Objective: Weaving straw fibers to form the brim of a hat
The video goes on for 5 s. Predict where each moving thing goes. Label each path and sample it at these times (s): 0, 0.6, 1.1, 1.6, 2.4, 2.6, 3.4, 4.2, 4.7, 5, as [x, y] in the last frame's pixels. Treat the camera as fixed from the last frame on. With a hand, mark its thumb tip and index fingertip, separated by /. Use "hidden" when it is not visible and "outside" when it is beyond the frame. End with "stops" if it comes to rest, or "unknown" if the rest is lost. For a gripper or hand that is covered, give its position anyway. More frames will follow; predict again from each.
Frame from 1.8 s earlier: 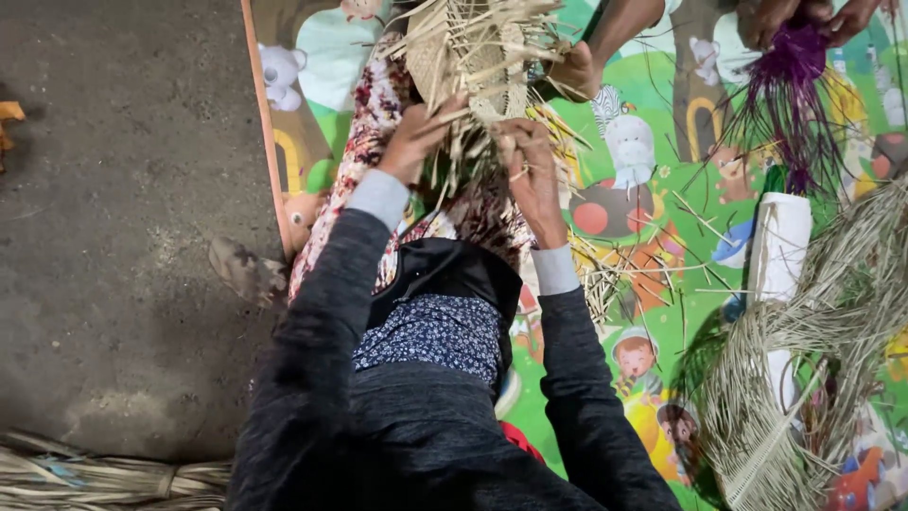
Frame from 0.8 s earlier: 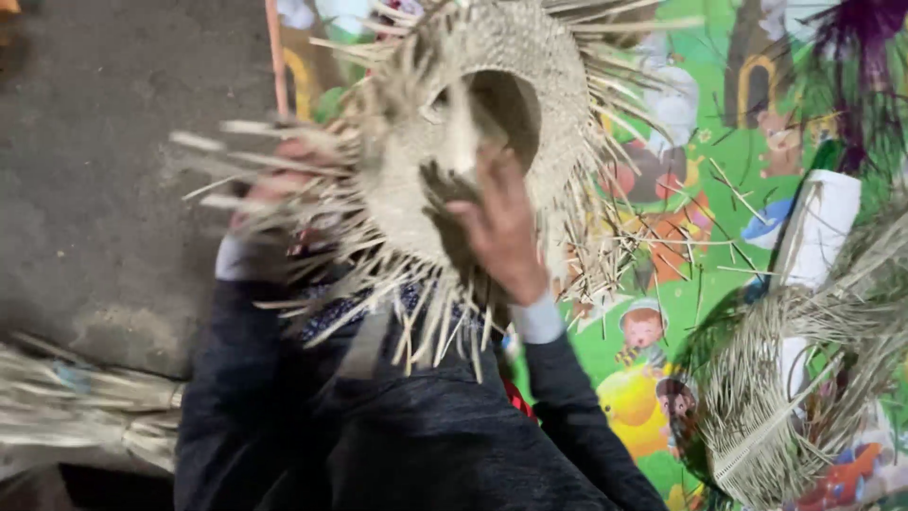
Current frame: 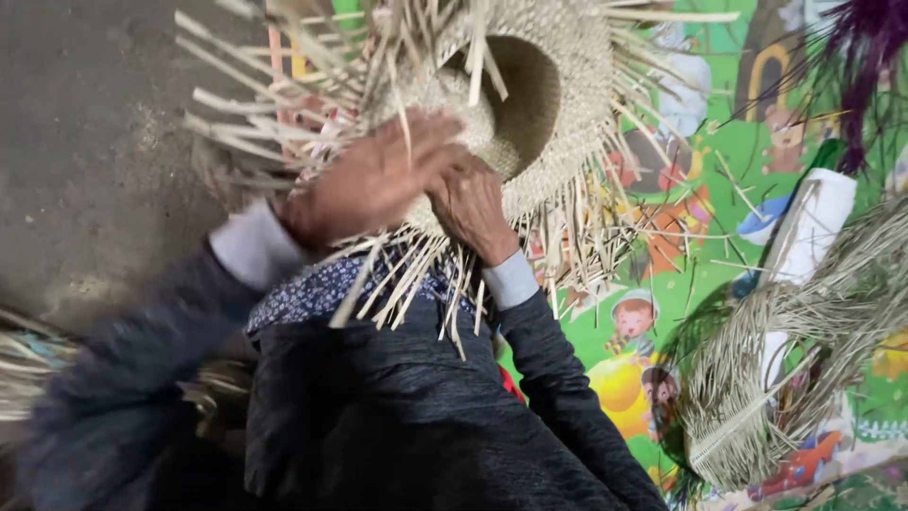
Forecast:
unfinished woven straw hat: [490, 108] [491, 107] [487, 104] [491, 105] [481, 105] [479, 105] [465, 109] [468, 101] [465, 100] [463, 107]
right hand: [425, 173]/[434, 171] [422, 181]/[429, 155] [419, 177]/[428, 145] [437, 199]/[439, 147] [451, 327]/[421, 265] [513, 192]/[500, 174] [428, 226]/[411, 203] [415, 171]/[402, 132] [384, 184]/[371, 168] [394, 216]/[379, 212]

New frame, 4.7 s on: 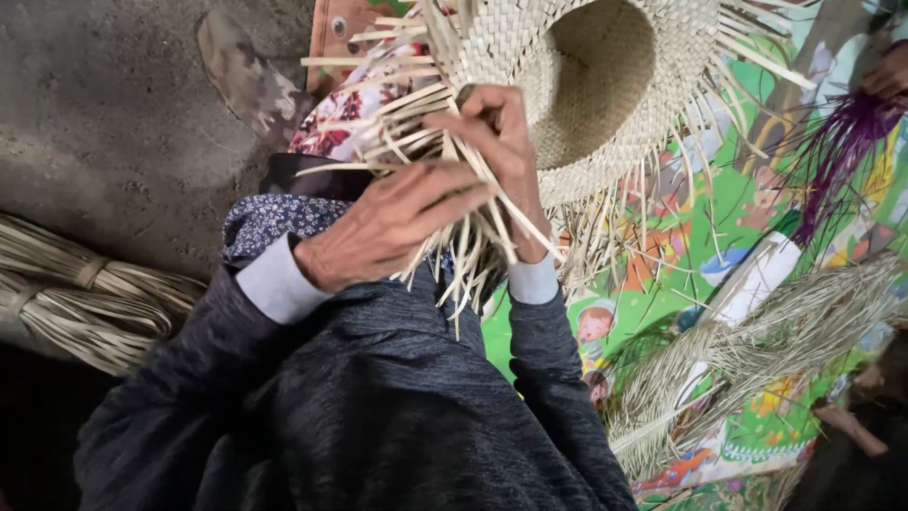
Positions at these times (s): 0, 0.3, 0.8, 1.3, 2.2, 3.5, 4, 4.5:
left hand: [439, 202]/[486, 186] [383, 110]/[396, 106] [444, 105]/[442, 98] [431, 114]/[435, 101] [432, 120]/[414, 95] [441, 104]/[430, 85] [430, 96]/[419, 84] [430, 93]/[403, 107]
right hand: [442, 141]/[435, 118] [443, 178]/[432, 170] [432, 225]/[428, 213] [449, 150]/[457, 98] [450, 109]/[458, 104] [451, 122]/[452, 86] [443, 127]/[452, 124] [438, 196]/[429, 163]

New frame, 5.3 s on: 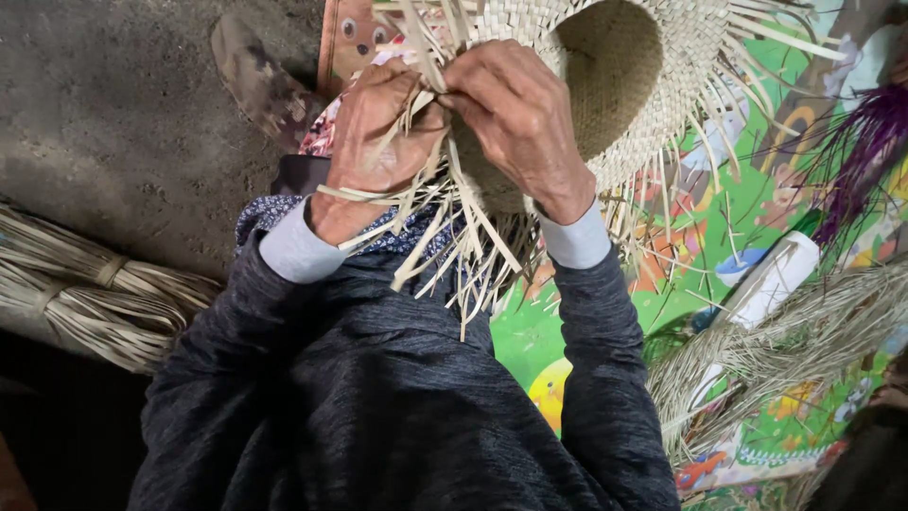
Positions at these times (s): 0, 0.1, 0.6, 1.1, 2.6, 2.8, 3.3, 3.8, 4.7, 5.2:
left hand: [444, 101]/[432, 108] [428, 104]/[433, 111] [439, 100]/[431, 117] [449, 96]/[460, 86] [442, 105]/[445, 87] [449, 94]/[453, 86] [450, 106]/[444, 111] [445, 106]/[455, 110] [420, 102]/[386, 107] [417, 111]/[415, 137]
right hand: [441, 90]/[451, 79] [447, 88]/[453, 82] [448, 93]/[452, 81] [458, 120]/[458, 111] [482, 90]/[476, 82] [465, 141]/[469, 124] [476, 93]/[453, 62] [438, 141]/[431, 149] [461, 112]/[460, 90] [452, 99]/[446, 102]

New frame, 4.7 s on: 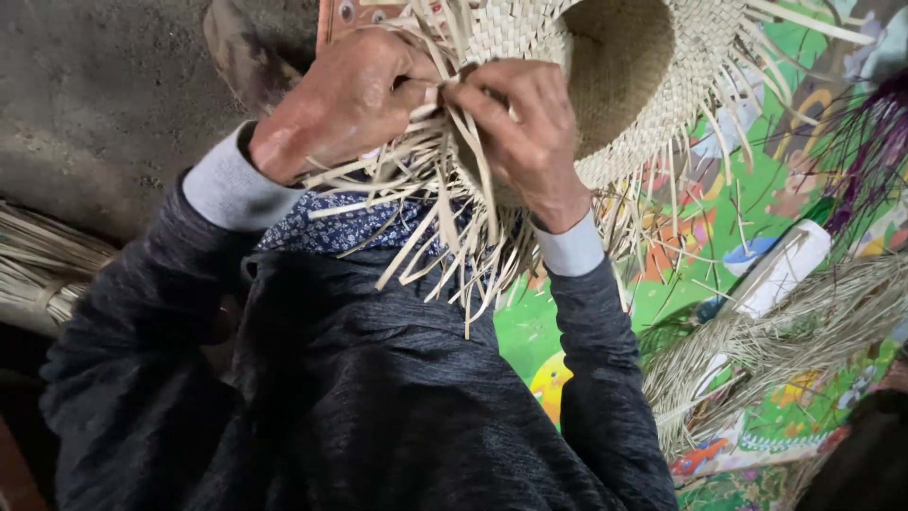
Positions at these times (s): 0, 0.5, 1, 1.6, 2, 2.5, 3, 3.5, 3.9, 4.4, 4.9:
left hand: [420, 90]/[383, 95] [416, 99]/[414, 127] [403, 74]/[428, 52] [448, 76]/[429, 107] [439, 74]/[431, 103] [444, 65]/[406, 98] [451, 60]/[450, 84] [447, 67]/[423, 104] [453, 74]/[456, 82] [444, 59]/[435, 89] [438, 71]/[428, 84]
right hand: [463, 101]/[461, 78] [453, 87]/[447, 91] [438, 67]/[460, 55] [447, 61]/[454, 48] [463, 41]/[469, 8] [475, 32]/[470, 19] [459, 75]/[470, 60] [489, 80]/[465, 38] [473, 87]/[472, 66] [482, 62]/[479, 40] [466, 64]/[461, 50]

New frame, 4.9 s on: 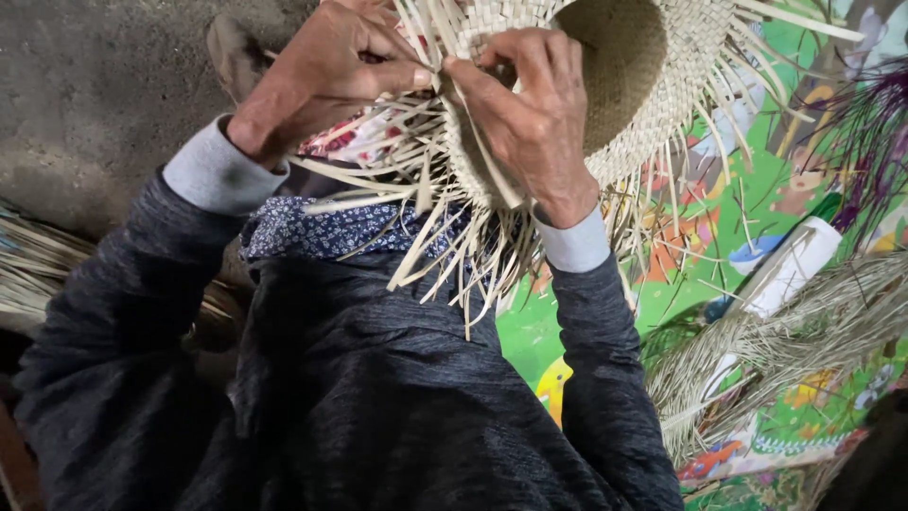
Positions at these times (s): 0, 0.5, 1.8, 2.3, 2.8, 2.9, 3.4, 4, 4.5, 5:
left hand: [430, 79]/[421, 92] [433, 93]/[445, 80] [441, 63]/[439, 96] [432, 60]/[431, 84] [446, 72]/[426, 97] [447, 74]/[421, 103] [444, 68]/[422, 102] [436, 65]/[430, 64] [400, 93]/[443, 70] unknown
right hand: [456, 72]/[450, 59] [425, 66]/[457, 75] [446, 76]/[450, 71] [448, 59]/[464, 54] [462, 14]/[456, 20] [461, 14]/[464, 7] [469, 78]/[468, 71] [461, 73]/[454, 56] [390, 167]/[387, 141] [436, 144]/[446, 116]

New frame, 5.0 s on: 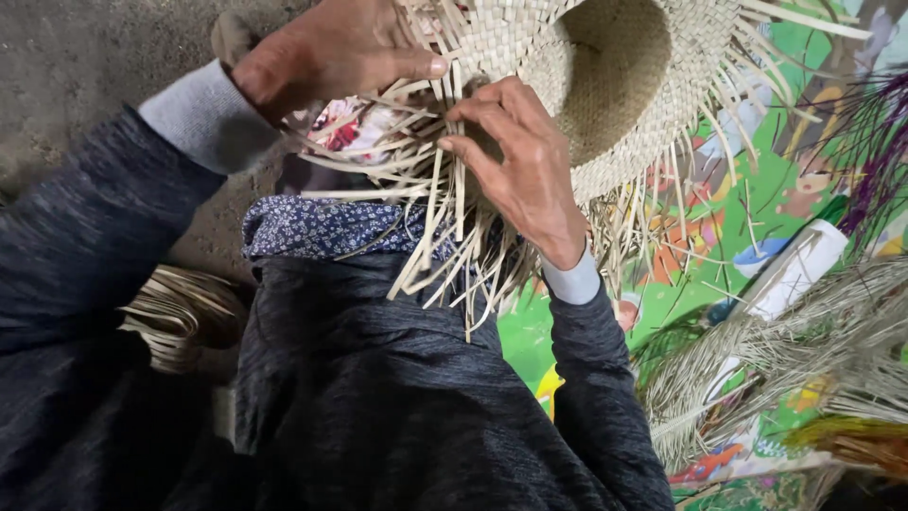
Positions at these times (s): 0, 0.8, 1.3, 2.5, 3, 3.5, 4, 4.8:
right hand: [442, 142]/[452, 113] [465, 81]/[468, 73] [459, 59]/[467, 54] [535, 42]/[537, 16] [453, 70]/[446, 40] [452, 86]/[452, 76] [443, 34]/[461, 21] [459, 62]/[469, 49]

